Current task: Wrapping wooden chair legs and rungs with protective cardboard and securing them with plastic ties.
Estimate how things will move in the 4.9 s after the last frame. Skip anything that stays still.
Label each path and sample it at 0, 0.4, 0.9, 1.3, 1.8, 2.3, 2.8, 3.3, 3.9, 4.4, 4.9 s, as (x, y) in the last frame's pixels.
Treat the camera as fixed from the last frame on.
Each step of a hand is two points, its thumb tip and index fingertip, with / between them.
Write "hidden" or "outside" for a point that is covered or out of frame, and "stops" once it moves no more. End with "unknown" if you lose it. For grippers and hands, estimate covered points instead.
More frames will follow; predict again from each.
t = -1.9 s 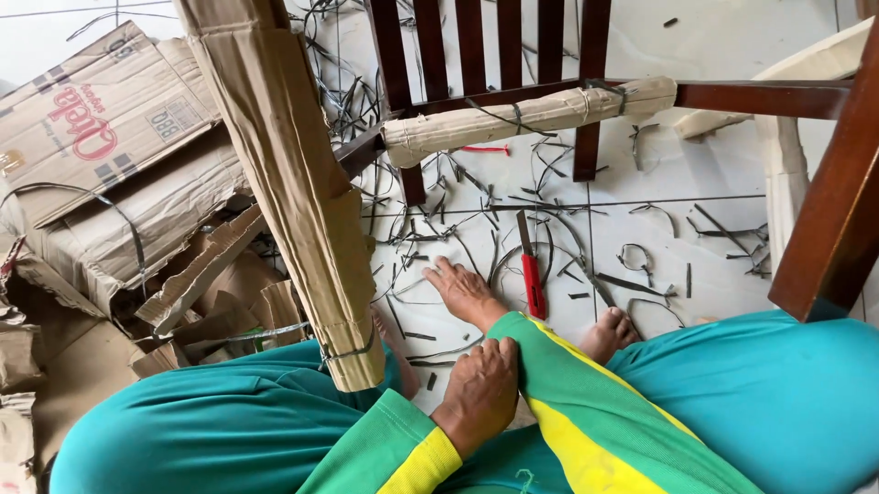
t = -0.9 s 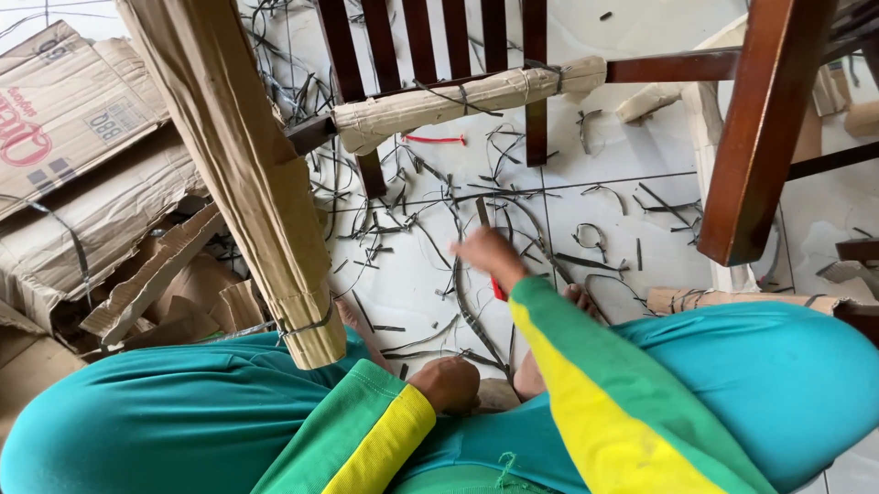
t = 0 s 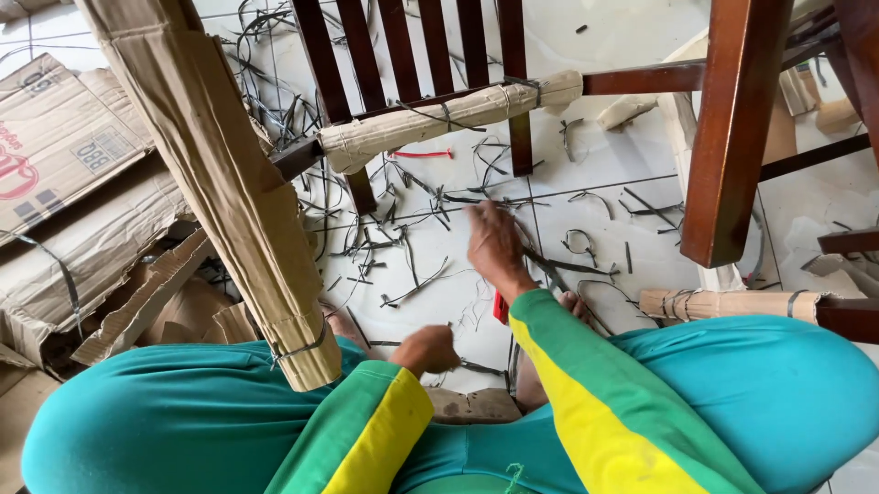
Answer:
gray plastic tie strip: hidden hidden hidden (530, 308) (525, 292) (485, 267) (427, 252) (417, 218) (437, 254) (513, 187) (485, 216)
left hand: (459, 360)/(450, 358) (464, 367)/(448, 367) (479, 362)/(465, 365) (483, 356)/(472, 361) (488, 340)/(478, 329) (463, 311)/(451, 302) (345, 253)/(339, 241) (361, 233)/(360, 223) (405, 266)/(405, 259) (385, 314)/(389, 280) (501, 231)/(514, 248)
right hand: (480, 230)/(468, 214) (449, 304)/(446, 303) (521, 195)/(511, 214) (550, 256)/(558, 243) (540, 240)/(539, 243) (482, 220)/(493, 205) (445, 224)/(442, 220) (459, 233)/(453, 228) (474, 256)/(476, 262) (610, 176)/(597, 197) (514, 177)/(491, 190)

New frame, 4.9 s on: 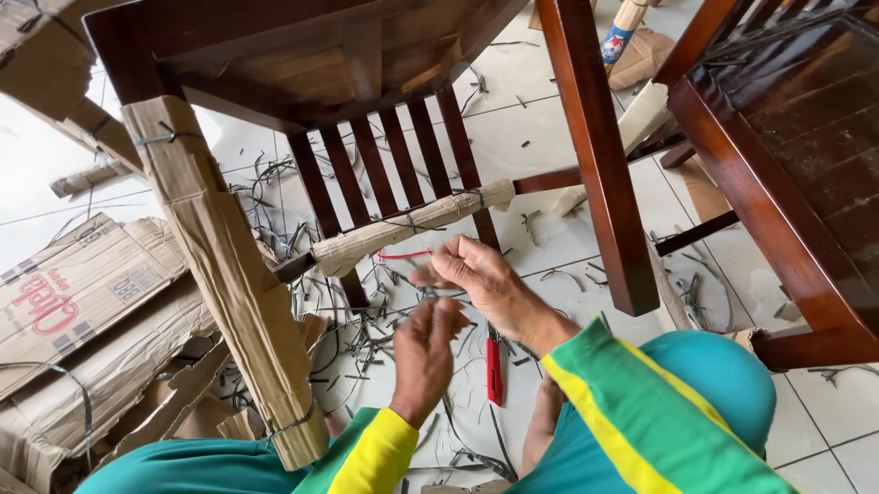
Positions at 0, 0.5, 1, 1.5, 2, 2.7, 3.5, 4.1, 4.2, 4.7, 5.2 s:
gray plastic tie strip: (429, 291) (398, 261) (346, 268) (339, 282) (338, 268) hidden hidden (350, 246) (349, 248) (345, 255) (335, 247)
left hand: (447, 302)/(462, 316) (365, 219)/(369, 223) (353, 236)/(348, 252) (332, 236)/(329, 235) (327, 237)/(329, 239) (330, 242)/(329, 245) (330, 236)/(336, 239) (342, 229)/(337, 239) (338, 227)/(342, 238) (329, 235)/(332, 228) (327, 232)/(326, 236)
right hand: (436, 257)/(427, 270) (391, 291)/(376, 291) (356, 266)/(343, 262) (356, 268)/(349, 273) (342, 259)/(342, 267) (320, 248)/(327, 252) (331, 261)/(336, 258) (330, 258)/(335, 256) (328, 259)/(335, 258) (370, 275)/(351, 275) (363, 271)/(347, 270)

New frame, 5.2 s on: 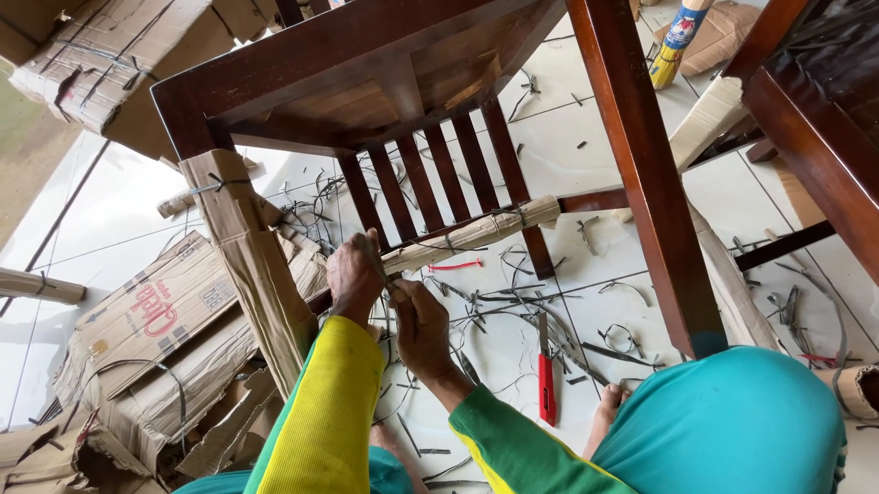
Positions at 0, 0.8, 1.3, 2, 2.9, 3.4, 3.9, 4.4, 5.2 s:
gray plastic tie strip: (379, 268) (382, 235) (380, 236) (396, 259) (386, 267) (381, 272) (384, 271) (378, 278) (380, 280)
left hand: (373, 251)/(373, 255) (381, 244)/(361, 221) (395, 258)/(373, 232) (391, 254)/(393, 264) (395, 260)/(393, 255) (398, 288)/(377, 260) (393, 292)/(393, 285) (378, 294)/(378, 280) (378, 295)/(392, 295)
right hand: (402, 293)/(388, 292) (398, 289)/(379, 297) (398, 276)/(384, 278) (400, 292)/(387, 306) (389, 299)/(387, 299) (405, 312)/(405, 309) (410, 310)/(403, 303) (404, 298)/(401, 310) (382, 273)/(389, 282)

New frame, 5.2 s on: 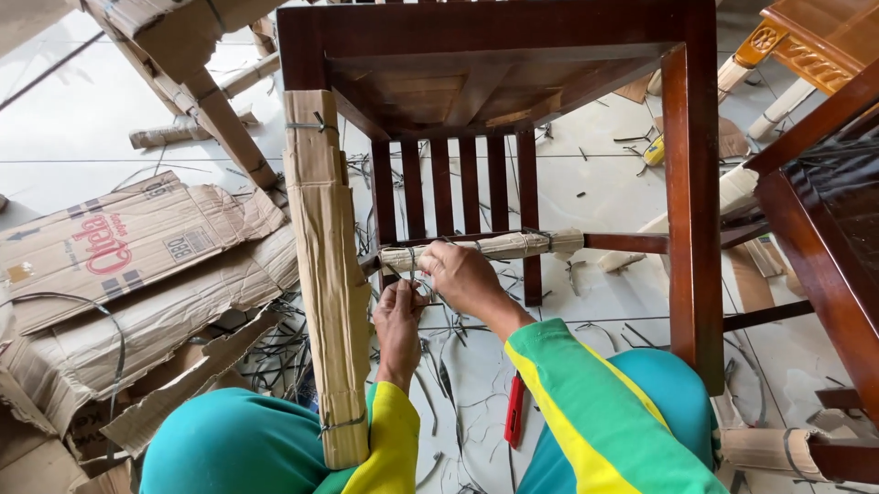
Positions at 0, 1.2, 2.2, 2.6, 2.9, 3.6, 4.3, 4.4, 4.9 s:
left hand: (401, 281)/(414, 285) (406, 284)/(401, 296) (406, 299)/(410, 291) (411, 282)/(415, 281) (407, 275)/(414, 283) (405, 282)/(411, 284) (400, 286)/(404, 288) (404, 280)/(406, 276) (411, 275)/(411, 265)
right hand: (425, 258)/(424, 270) (409, 273)/(416, 284) (416, 234)/(415, 243) (415, 261)/(413, 271) (430, 270)/(429, 275) (420, 246)/(415, 257) (420, 260)/(419, 267) (426, 261)/(427, 272) (410, 266)/(414, 271)

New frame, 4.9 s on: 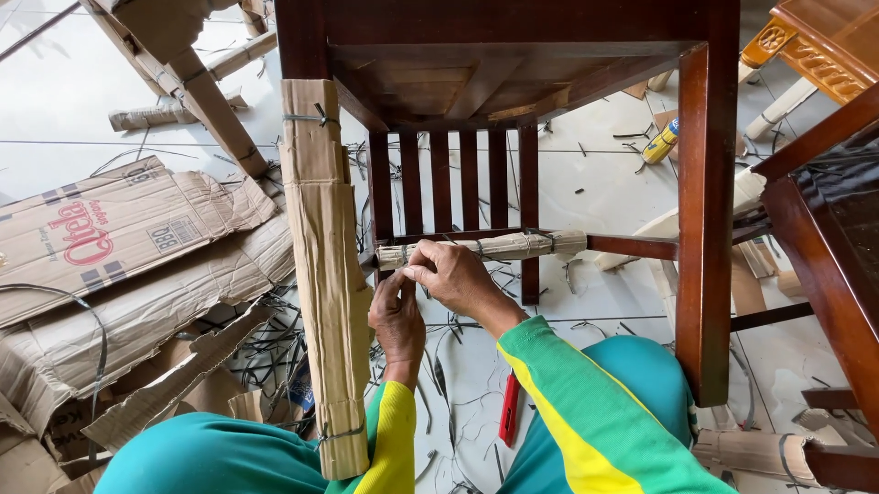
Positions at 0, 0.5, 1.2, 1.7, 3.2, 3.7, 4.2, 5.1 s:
red utility knife: (510, 405) (510, 405) (510, 405) (510, 405) (510, 405) (510, 405) (510, 405) (510, 426)
left hand: (409, 275)/(409, 266) (412, 272)/(413, 276) (407, 276)/(399, 281) (410, 281)/(394, 286) (401, 282)/(404, 292) (396, 283)/(402, 284) (400, 322)/(394, 297) (389, 291)/(408, 290)
right hand: (409, 268)/(413, 272) (418, 263)/(419, 264) (416, 269)/(420, 272) (416, 265)/(402, 271) (412, 243)/(407, 258) (408, 254)/(414, 255) (396, 245)/(403, 245) (498, 364)/(502, 367)

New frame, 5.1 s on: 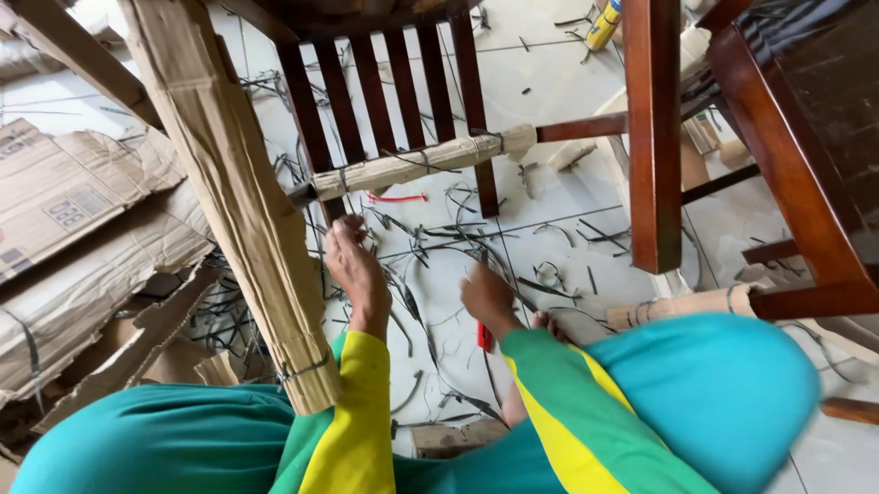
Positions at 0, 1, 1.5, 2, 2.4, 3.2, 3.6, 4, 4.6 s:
red utility knife: (485, 333) (485, 297) (443, 230) (412, 221) (383, 210) (376, 213) (465, 331) (468, 353) (468, 353)
left hand: (334, 221)/(356, 217) (340, 188)/(365, 199) (346, 215)/(366, 221) (346, 217)/(365, 222) (351, 215)/(371, 221) (377, 227)/(399, 233) (439, 249)/(443, 250) (474, 234)/(448, 208) (324, 275)/(206, 251)
right hand: (466, 279)/(470, 281) (469, 316)/(475, 307) (423, 253)/(431, 242) (394, 242)/(391, 239) (374, 229)/(368, 234) (388, 269)/(384, 271) (437, 324)/(438, 323) (457, 315)/(451, 314) (741, 109)/(747, 81)

